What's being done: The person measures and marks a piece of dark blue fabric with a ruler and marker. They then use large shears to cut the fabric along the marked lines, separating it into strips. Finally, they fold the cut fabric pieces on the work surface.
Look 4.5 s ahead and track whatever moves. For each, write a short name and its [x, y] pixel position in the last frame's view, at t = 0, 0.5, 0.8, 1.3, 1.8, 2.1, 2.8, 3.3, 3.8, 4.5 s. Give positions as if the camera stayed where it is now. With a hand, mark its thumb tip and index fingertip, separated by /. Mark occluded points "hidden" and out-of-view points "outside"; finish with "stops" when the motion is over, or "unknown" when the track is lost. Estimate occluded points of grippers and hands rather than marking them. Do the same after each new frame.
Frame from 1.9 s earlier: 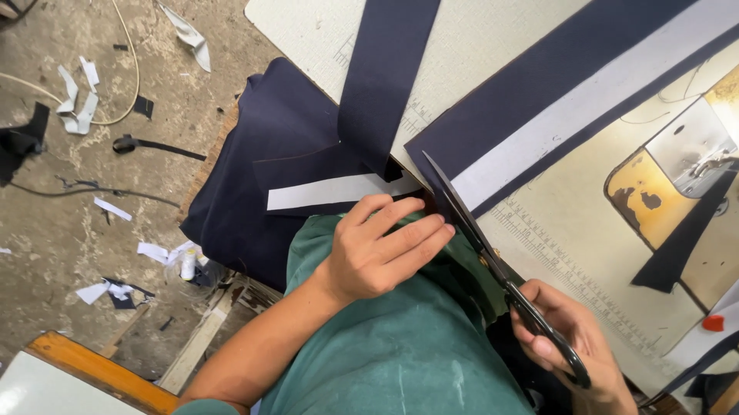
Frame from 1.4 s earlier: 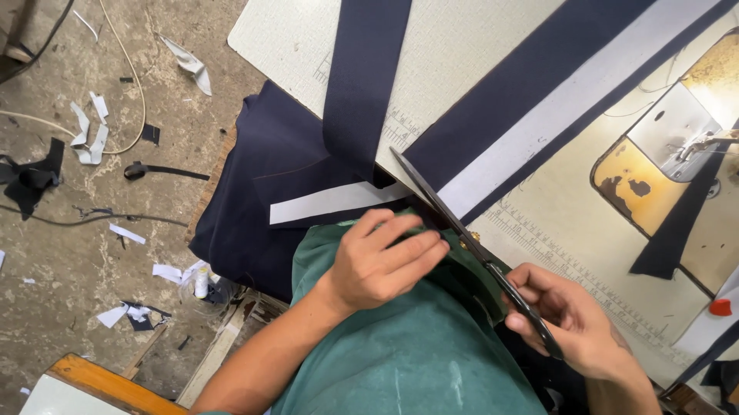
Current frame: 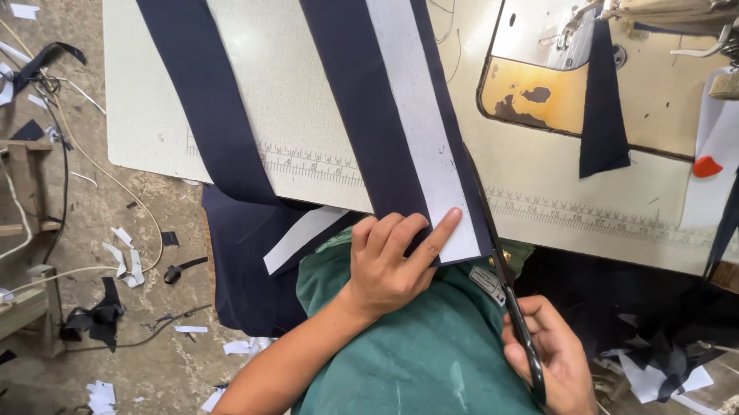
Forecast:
large black shears: [500, 263] [492, 261] [489, 260] [488, 251] [531, 289] [511, 282] [492, 262] [484, 245] [537, 262] [485, 252]
navy fabric strip with white band: [387, 58] [381, 60] [381, 58] [384, 57] [361, 88] [369, 113] [374, 121] [383, 127] [369, 135] [366, 155]
left hand: [406, 234]/[453, 212] [406, 244]/[454, 222] [410, 243]/[455, 225] [458, 282]/[470, 237] [404, 215]/[424, 176] [434, 234]/[439, 199] [439, 247]/[442, 209] [422, 261]/[442, 224] [394, 210]/[406, 171] [421, 244]/[432, 209]
right hand: [507, 349]/[506, 322] [492, 337]/[497, 323] [489, 337]/[495, 323] [492, 324]/[495, 312] [563, 370]/[534, 345] [527, 358]/[518, 339] [504, 335]/[493, 321] [494, 327]/[488, 318] [569, 343]/[532, 313] [501, 330]/[492, 310]

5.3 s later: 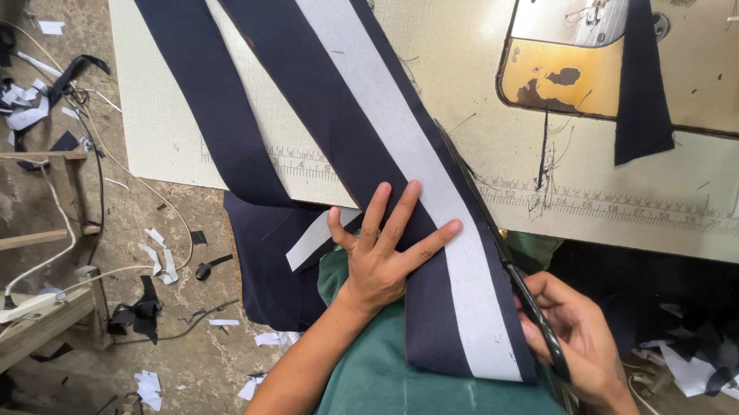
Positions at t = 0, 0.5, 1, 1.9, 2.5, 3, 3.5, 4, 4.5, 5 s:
large black shears: [499, 244] [487, 229] [547, 235] [489, 237] [480, 236] [480, 250] [480, 243] [478, 247] [468, 232] [463, 228]
navy fabric strip with white band: [387, 156] [390, 166] [404, 201] [417, 230] [416, 243] [421, 260] [428, 262] [428, 271] [429, 281] [429, 296]
left hand: [452, 250]/[459, 219] [442, 260]/[452, 221] [395, 217]/[396, 175] [414, 239]/[422, 209] [422, 255]/[429, 225] [372, 217]/[386, 169] [392, 216]/[400, 178] [401, 225]/[406, 185] [412, 240]/[418, 197] [410, 244]/[423, 207]
right hand: [517, 321]/[511, 311] [510, 311]/[501, 297] [558, 333]/[551, 307] [517, 324]/[504, 312] [503, 319]/[489, 302] [514, 335]/[497, 320] [499, 326]/[491, 313] [505, 336]/[496, 320] [488, 318]/[483, 301] [482, 315]/[483, 299]

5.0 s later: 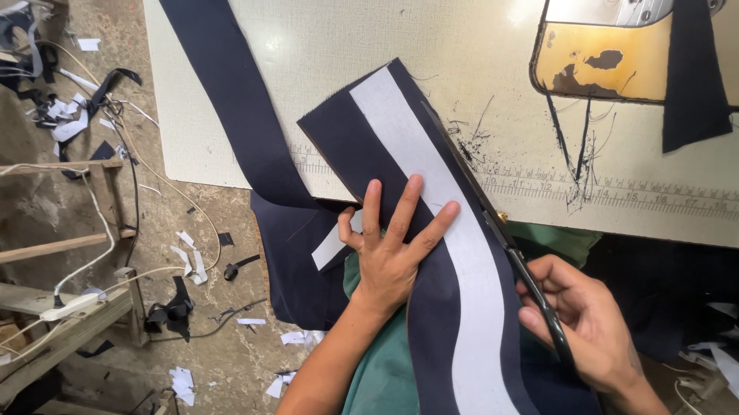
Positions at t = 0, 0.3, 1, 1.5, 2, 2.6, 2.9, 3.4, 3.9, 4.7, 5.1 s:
large black shears: [495, 224] [491, 218] [479, 208] [470, 198] [509, 179] outside outside [733, 207] outside outside outside
navy fabric strip with white band: [462, 294] [462, 297] [459, 303] [445, 297] [480, 320] [640, 297] [615, 277] [594, 260] stops
navy fabric strip with white band: [327, 247] [327, 247] [327, 247] [327, 247] [327, 247] [327, 247] [327, 247] [327, 247] [327, 247] [376, 214] [382, 214]
plain navy fabric strip: [233, 92] [233, 92] [233, 92] [233, 92] [233, 92] [233, 92] [233, 92] [223, 178] [240, 304] hidden hidden
left hand: [442, 241]/[454, 202] [442, 239]/[456, 205] [446, 247]/[459, 214] [434, 225]/[463, 220] [430, 255]/[446, 219] [530, 204]/[583, 205] [535, 217]/[590, 201] [252, 161]/[203, 123] [253, 324]/[261, 303] [367, 226]/[343, 203] [389, 228]/[349, 188]
right hand: [519, 313]/[519, 297] [513, 306]/[509, 290] [502, 291]/[501, 283] [488, 284]/[491, 277] [523, 269]/[529, 264] outside outside [734, 300]/[706, 298] outside outside [726, 220]/outside

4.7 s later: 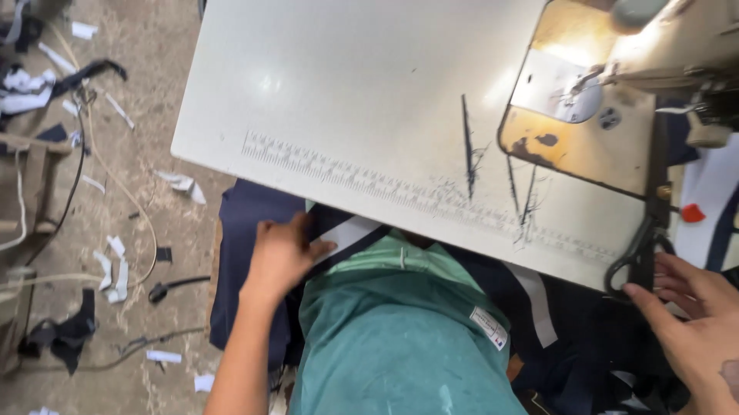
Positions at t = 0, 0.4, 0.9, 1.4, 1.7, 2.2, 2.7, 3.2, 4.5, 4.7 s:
large black shears: [656, 207] [648, 209] [646, 201] [643, 205] [649, 204] [645, 203] [632, 215] [507, 309] [468, 266] [464, 255]
navy fabric strip with white band: [344, 234] [355, 237] [525, 352] [375, 123] [330, 112] [312, 100] [324, 122] [321, 148] [412, 136] [426, 138]
left hand: [333, 245]/[314, 221] [352, 253]/[323, 208] [415, 303]/[462, 281] [236, 144]/[284, 149] [240, 103]/[259, 85] [280, 108]/[292, 73] [289, 123]/[332, 97] [361, 158]/[396, 113] [385, 177]/[401, 139] [386, 183]/[404, 145]
right hand: [630, 284]/[661, 252] [620, 275]/[648, 255] [618, 271]/[641, 252] [618, 268]/[642, 250] [621, 268]/[652, 252] [616, 272]/[645, 255] [619, 285]/[631, 264] [557, 400]/[517, 371] [477, 346]/[473, 329] [470, 332]/[468, 319]

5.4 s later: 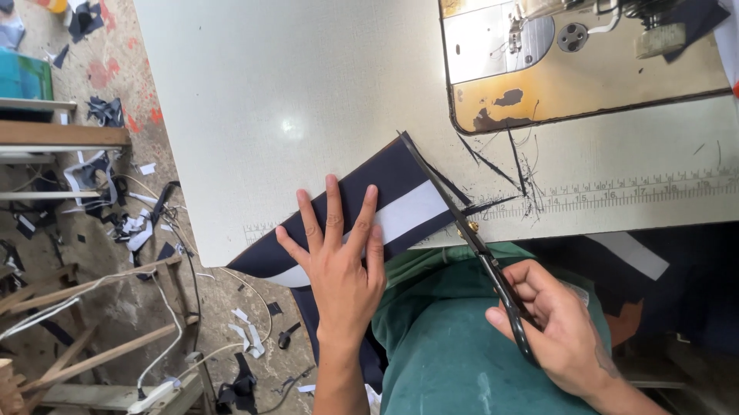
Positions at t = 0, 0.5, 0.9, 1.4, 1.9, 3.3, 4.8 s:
large black shears: [468, 233] [488, 207] [512, 201] [521, 204] [540, 274] [485, 246] hidden
navy fabric strip with white band: [346, 219] [329, 160] [282, 147] [277, 133] [301, 230] [348, 231] [303, 135]
left hand: [376, 227]/[374, 187] [349, 160]/[320, 113] [306, 180]/[295, 94] [303, 120]/[247, 86] [353, 194]/[343, 155] [390, 229]/[373, 189] [409, 175]/[360, 123]
right hand: [489, 311]/[498, 299] [503, 284]/[508, 275] [527, 271]/[525, 260] [540, 281]/[539, 269] [606, 353]/[573, 334] [512, 325]/[513, 308] unknown

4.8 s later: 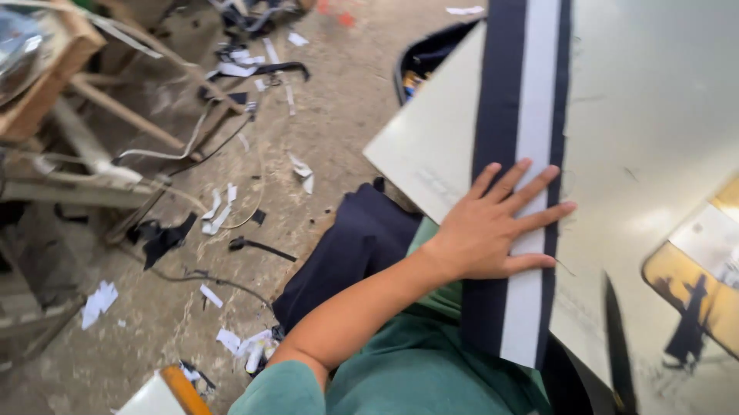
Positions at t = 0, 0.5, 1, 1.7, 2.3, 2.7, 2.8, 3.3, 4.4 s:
large black shears: hidden hidden outside [547, 383] [545, 377] [552, 378] [553, 379] [553, 405] [553, 394]
navy fabric strip with white band: [520, 161] [523, 157] [530, 166] [531, 183] [532, 192] [547, 184] [525, 189] [501, 212] [497, 234]
left hand: [553, 261]/[575, 199] [525, 312]/[530, 251] [504, 286]/[532, 274] [515, 314]/[540, 300] [514, 336]/[539, 318] [450, 270]/[537, 262] [466, 261]/[530, 261] [490, 281]/[529, 281] [507, 330]/[524, 302]

